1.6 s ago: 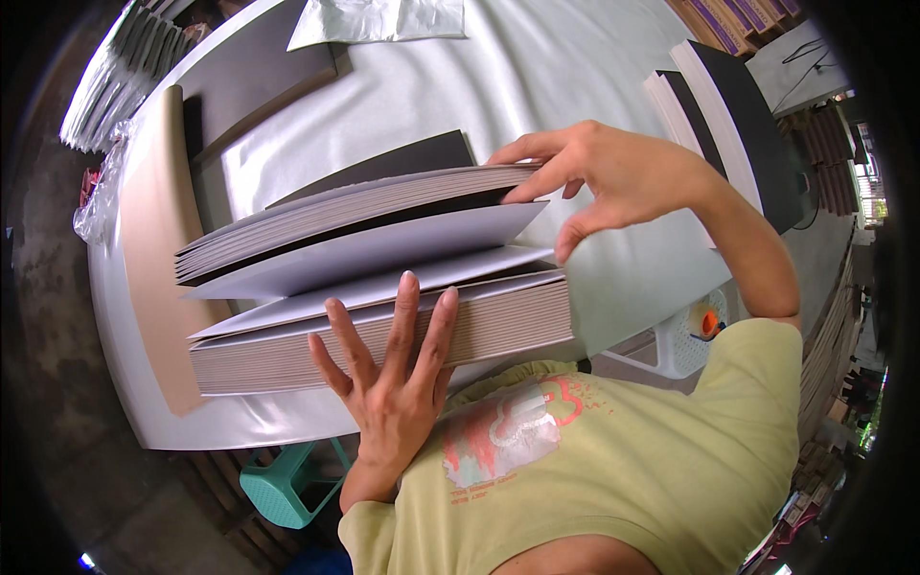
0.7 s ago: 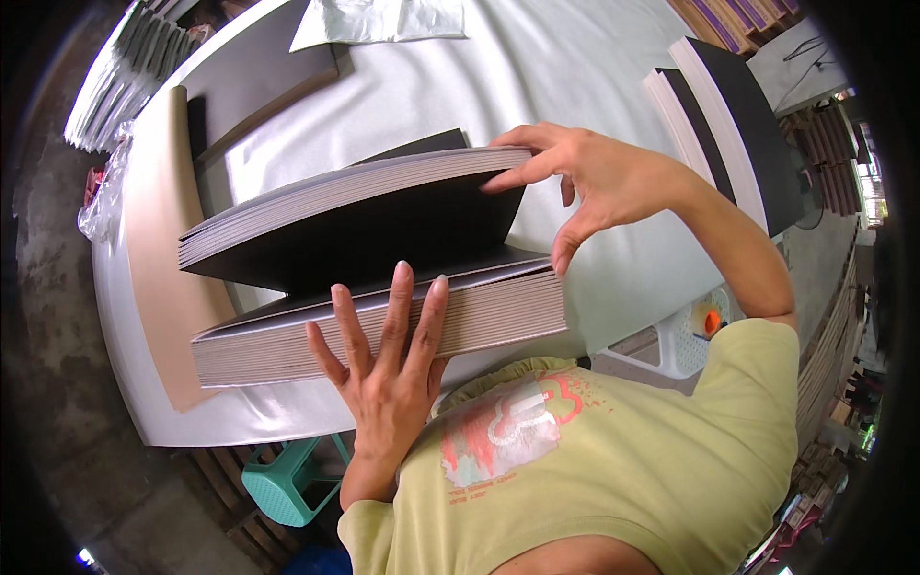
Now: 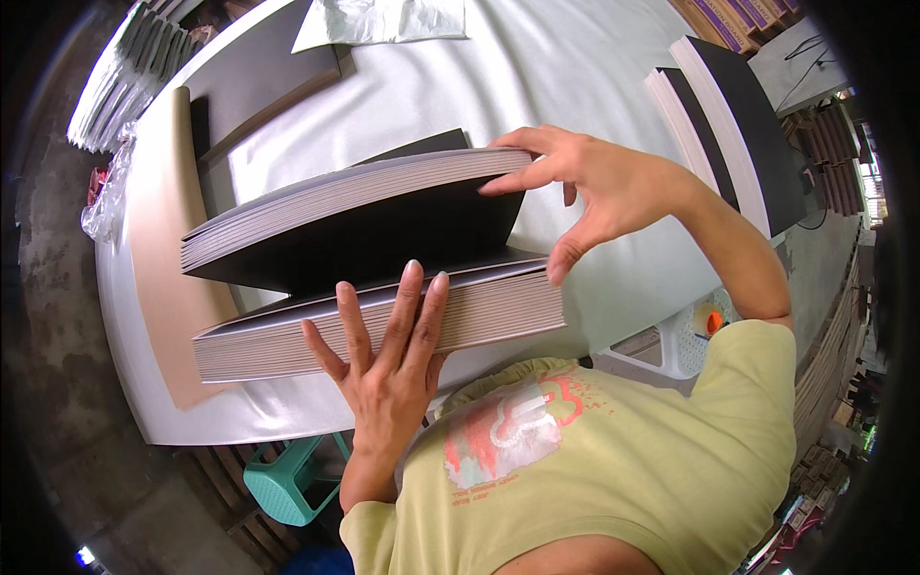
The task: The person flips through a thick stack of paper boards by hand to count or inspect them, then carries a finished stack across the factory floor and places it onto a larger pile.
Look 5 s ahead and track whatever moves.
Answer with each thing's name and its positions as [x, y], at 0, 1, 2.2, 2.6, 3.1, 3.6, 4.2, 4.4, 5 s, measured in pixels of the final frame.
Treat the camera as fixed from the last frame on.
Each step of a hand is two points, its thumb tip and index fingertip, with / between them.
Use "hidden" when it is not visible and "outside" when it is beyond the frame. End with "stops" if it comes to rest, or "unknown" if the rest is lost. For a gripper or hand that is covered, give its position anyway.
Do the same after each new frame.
right hand: [552, 269]/[495, 193] [543, 233]/[496, 197] [539, 213]/[495, 185] [548, 255]/[503, 192] [541, 247]/[495, 185] [546, 259]/[496, 202] [537, 221]/[496, 201] [555, 278]/[501, 206] [546, 199]/[489, 194]

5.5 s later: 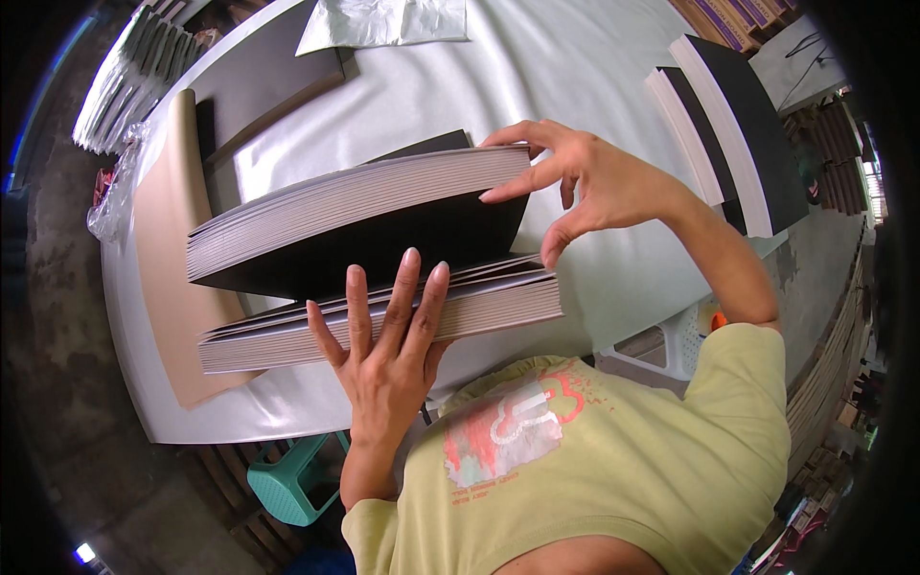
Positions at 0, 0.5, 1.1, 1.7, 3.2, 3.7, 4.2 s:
right hand: [547, 268]/[494, 204] [535, 252]/[491, 212] [540, 233]/[500, 235] [557, 288]/[493, 217] [546, 240]/[492, 197] [558, 295]/[494, 214] [547, 252]/[497, 211]

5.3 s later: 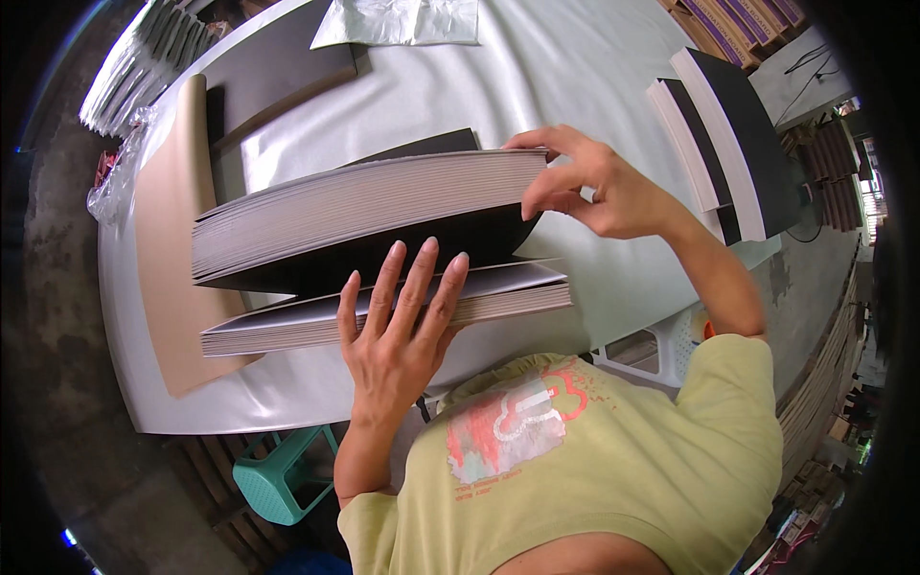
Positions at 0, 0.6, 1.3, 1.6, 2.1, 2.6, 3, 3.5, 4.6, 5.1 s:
left hand: [452, 315]/[460, 260] [465, 314]/[447, 251] [465, 316]/[448, 251] [462, 314]/[449, 251] [468, 315]/[451, 253] [462, 318]/[450, 256] [465, 317]/[450, 254] [465, 315]/[458, 254] [468, 320]/[455, 256] [471, 326]/[463, 266]
right hand: [544, 214]/[509, 204] [554, 248]/[515, 221] [564, 279]/[515, 222] [554, 238]/[519, 221] [556, 224]/[528, 207] [573, 284]/[520, 230] [569, 255]/[521, 228] [570, 285]/[522, 240] [571, 295]/[525, 241] [566, 283]/[523, 232]

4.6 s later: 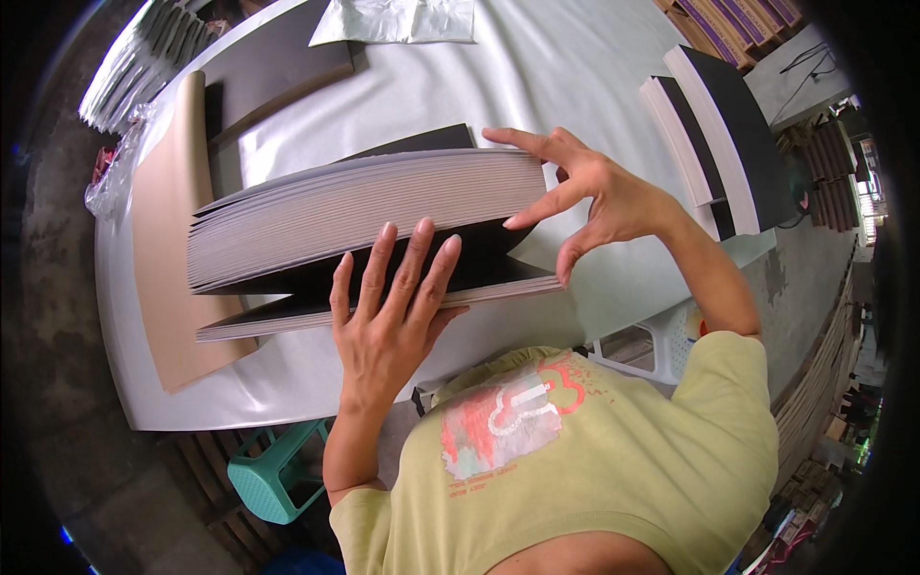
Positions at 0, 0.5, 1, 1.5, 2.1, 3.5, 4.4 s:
thick stack of black-faced paper boards: [371, 224] [369, 221] [370, 225] [368, 226] [370, 228] [474, 173] [597, 253]
single black paper board: hidden hidden hidden hidden hidden [346, 267] [363, 226]
left hand: [461, 307]/[449, 242] [465, 314]/[457, 251] [463, 313]/[451, 250] [464, 315]/[452, 251] [460, 311]/[446, 246] [407, 240]/[385, 207] [491, 184]/[505, 152]
right hand: [565, 281]/[518, 227] [560, 270]/[517, 219] [562, 267]/[525, 236] [562, 278]/[521, 232] [566, 296]/[520, 245] [613, 206]/[678, 119] [627, 360]/[680, 333]

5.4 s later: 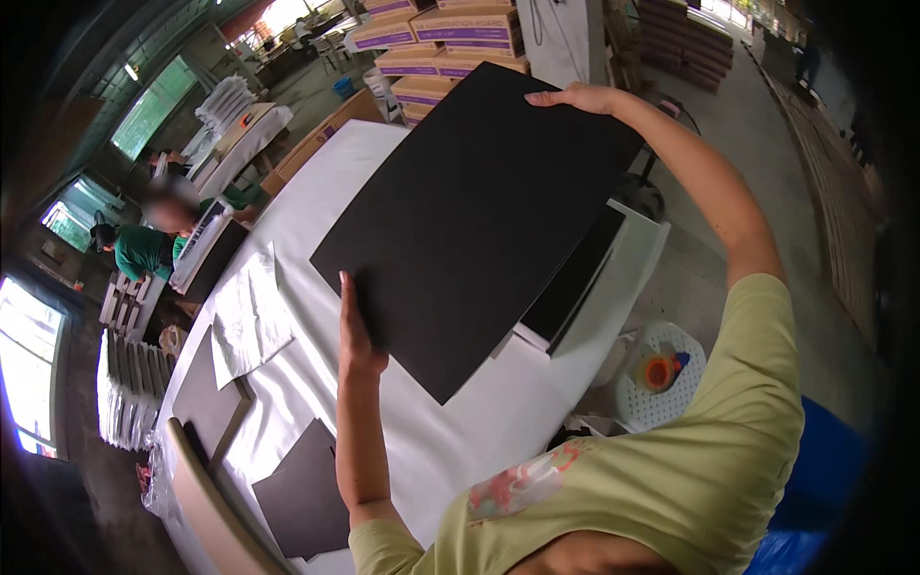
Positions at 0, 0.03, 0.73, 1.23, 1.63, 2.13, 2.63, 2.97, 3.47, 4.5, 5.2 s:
thick stack of black-faced paper boards: [471, 223] [474, 216] [511, 224] [511, 224] [511, 224] [511, 224] [511, 224] [511, 224] hidden hidden hidden
left hand: [341, 273]/[380, 266] [345, 267]/[382, 262] [360, 293]/[378, 299] [612, 459]/[602, 438] [754, 485]/[763, 475] [773, 404]/[773, 396] [822, 280]/[820, 270] [772, 243]/[765, 241] [753, 199]/[742, 204] [736, 112]/[733, 115] [744, 74]/[741, 76]
right hand: [524, 104]/[539, 110] [523, 103]/[537, 111] [615, 144]/[614, 139] [684, 513]/[680, 514] [726, 467]/[723, 464] [771, 391]/[766, 389] [799, 301]/[795, 303] [809, 252]/[806, 255] [801, 220]/[801, 224] [770, 107]/[769, 110] [774, 102]/[774, 106]

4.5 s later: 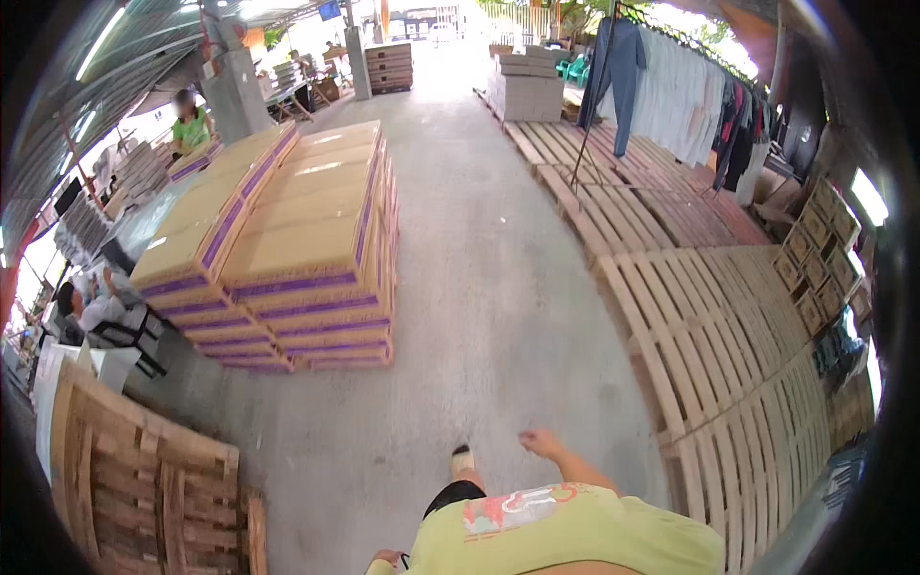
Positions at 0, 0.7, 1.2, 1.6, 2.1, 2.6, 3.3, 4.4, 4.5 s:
left hand: [404, 548]/[399, 551] [445, 271]/[439, 277] [428, 213]/[422, 219] [463, 136]/[461, 139] [440, 141]/[435, 148] [471, 90]/[469, 93] [470, 74]/[469, 78] [500, 56]/[502, 65] [499, 56]/[502, 64]
right hand: [520, 444]/[519, 440] [545, 290]/[547, 296] [500, 187]/[501, 191] [530, 185]/[531, 190] [481, 109]/[482, 112] [510, 119]/[510, 120] [510, 60]/[511, 63] stops

